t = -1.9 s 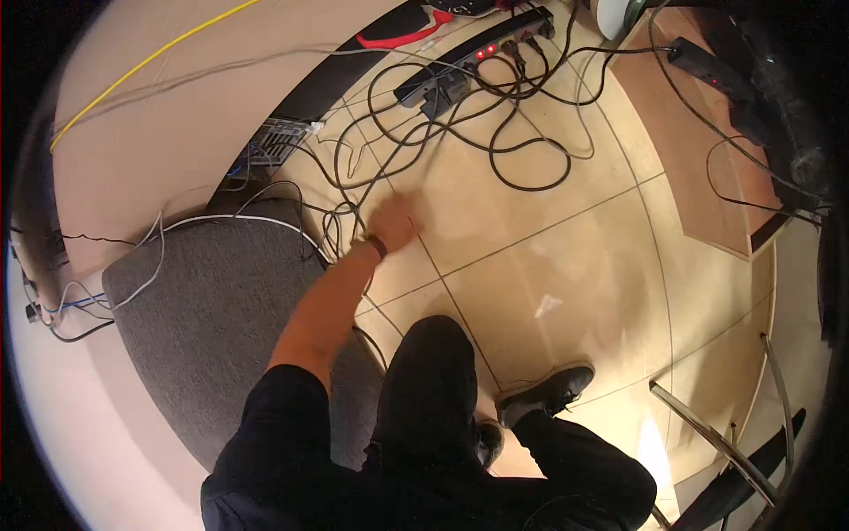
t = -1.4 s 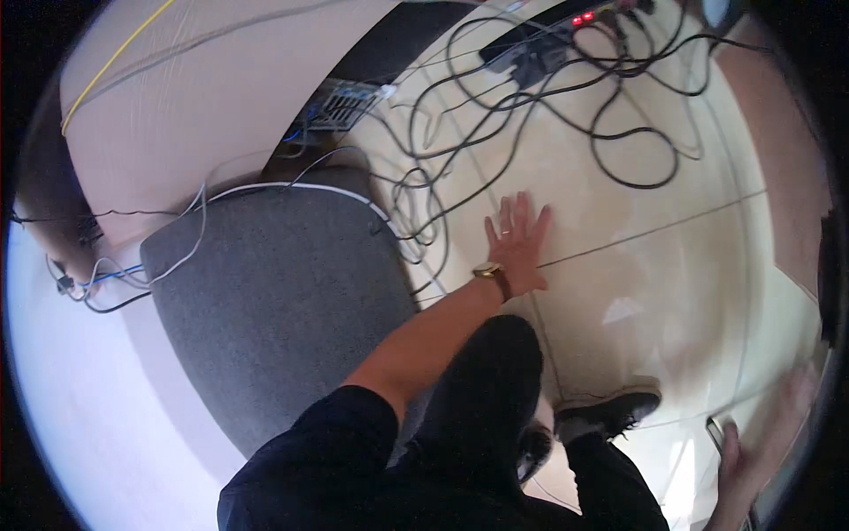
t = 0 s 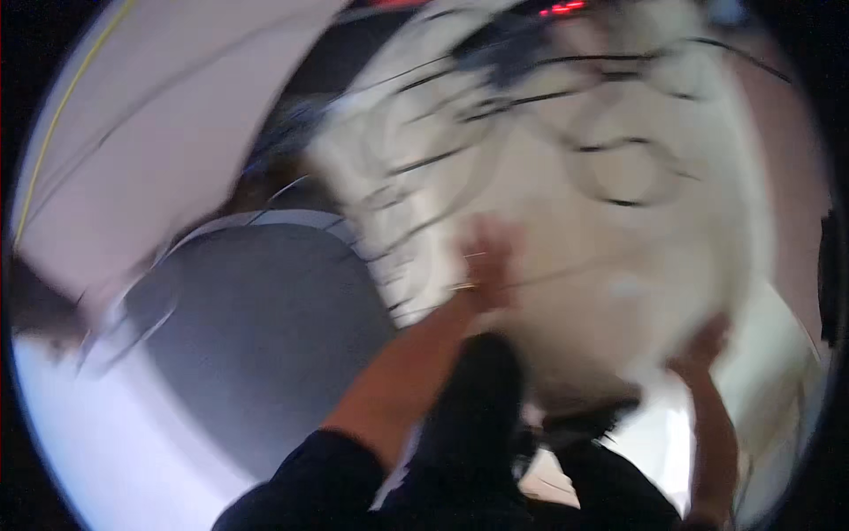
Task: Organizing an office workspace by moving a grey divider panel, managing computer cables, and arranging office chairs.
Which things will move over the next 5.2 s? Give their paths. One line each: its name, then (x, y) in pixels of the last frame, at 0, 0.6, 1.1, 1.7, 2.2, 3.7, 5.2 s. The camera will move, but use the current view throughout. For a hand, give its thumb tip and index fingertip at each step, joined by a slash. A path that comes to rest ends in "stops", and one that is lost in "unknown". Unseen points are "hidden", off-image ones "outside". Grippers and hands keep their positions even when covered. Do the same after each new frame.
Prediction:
left hand: (502, 294)/(495, 230) (471, 280)/(457, 232) (382, 520)/(388, 515) outside/(425, 510) unknown
right hand: (654, 355)/(704, 312) (580, 368)/(594, 342) outside outside outside unknown

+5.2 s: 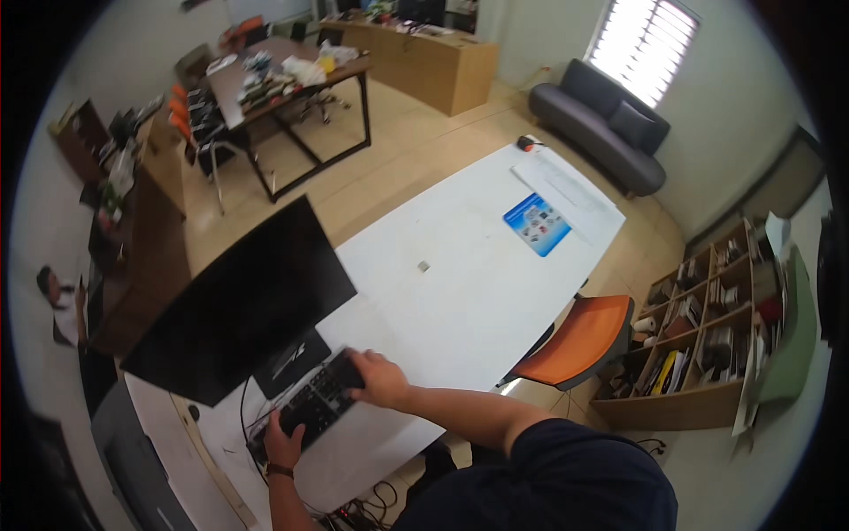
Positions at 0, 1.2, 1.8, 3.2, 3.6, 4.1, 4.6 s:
orange and black office chair: (570, 345) (577, 344) (552, 385) (515, 426) (515, 443) (503, 416) (498, 428)
left hand: (306, 427)/(276, 404) (573, 377)/(565, 366) (550, 429)/(548, 427) (540, 407)/(533, 403) (509, 479)/(501, 474) outside outside
right hand: (355, 395)/(348, 355) (607, 361)/(602, 333) (613, 356)/(599, 348) (594, 380)/(565, 369) (538, 417)/(525, 401) (532, 397)/(517, 391) (529, 415)/(516, 406)

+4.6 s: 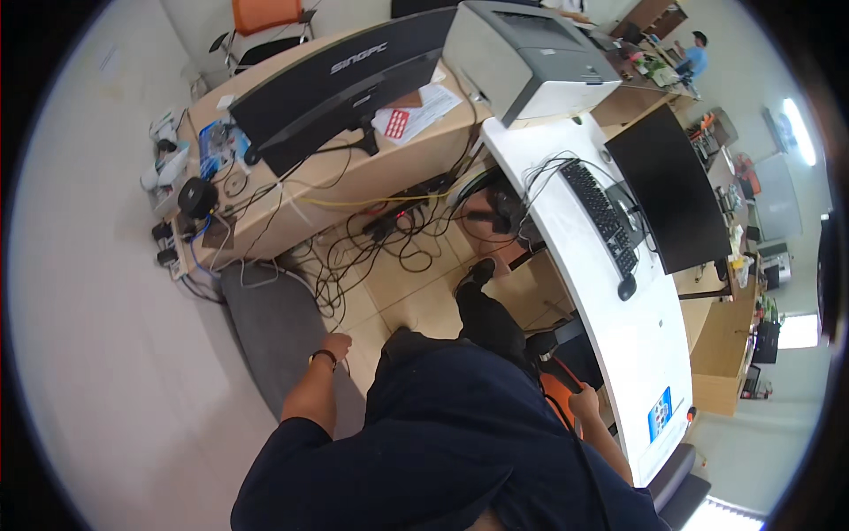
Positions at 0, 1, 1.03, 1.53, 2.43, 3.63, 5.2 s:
orange and black office chair: (564, 372) (597, 393) (597, 392) (579, 379) (568, 395) (593, 425) (595, 418)
left hand: (344, 348)/(345, 346) (362, 298)/(357, 302) (356, 302)/(352, 303) (416, 311)/(412, 316) (545, 401)/(531, 408) (562, 443)/(576, 431) (566, 428)/(567, 429)
right hand: (577, 398)/(577, 388) (568, 375)/(573, 364) (567, 371)/(572, 360) (537, 338)/(540, 333) (586, 473)/(575, 453) (550, 449)/(545, 446) (634, 397)/(636, 393)

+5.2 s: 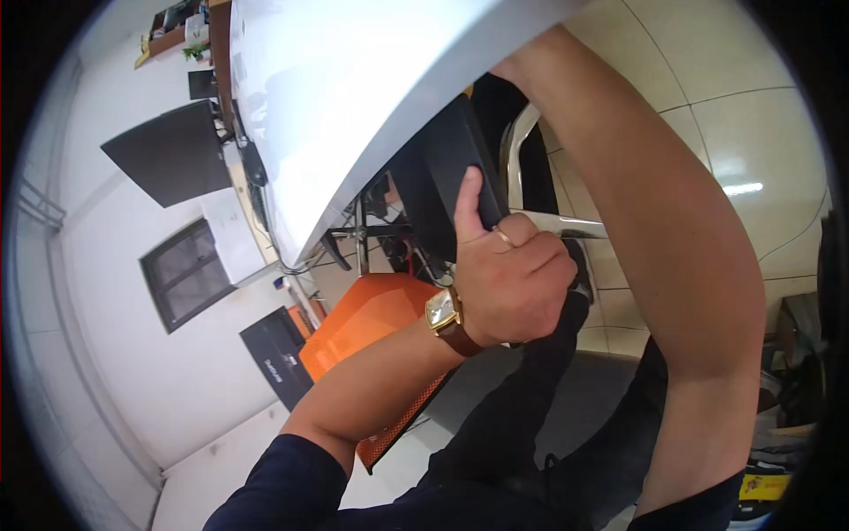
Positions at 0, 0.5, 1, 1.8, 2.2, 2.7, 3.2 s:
orange and black office chair: (422, 259) (461, 232) (486, 222) (467, 241) (431, 255) (407, 276) (328, 401)
white bag with black print: hidden hidden hidden outside (620, 5) (782, 141) outside
left hand: (549, 270)/(552, 272) (536, 286)/(536, 295) (525, 298)/(534, 305) (519, 282)/(527, 292) (532, 278)/(536, 288) (542, 275)/(540, 276) (625, 500)/(658, 405)

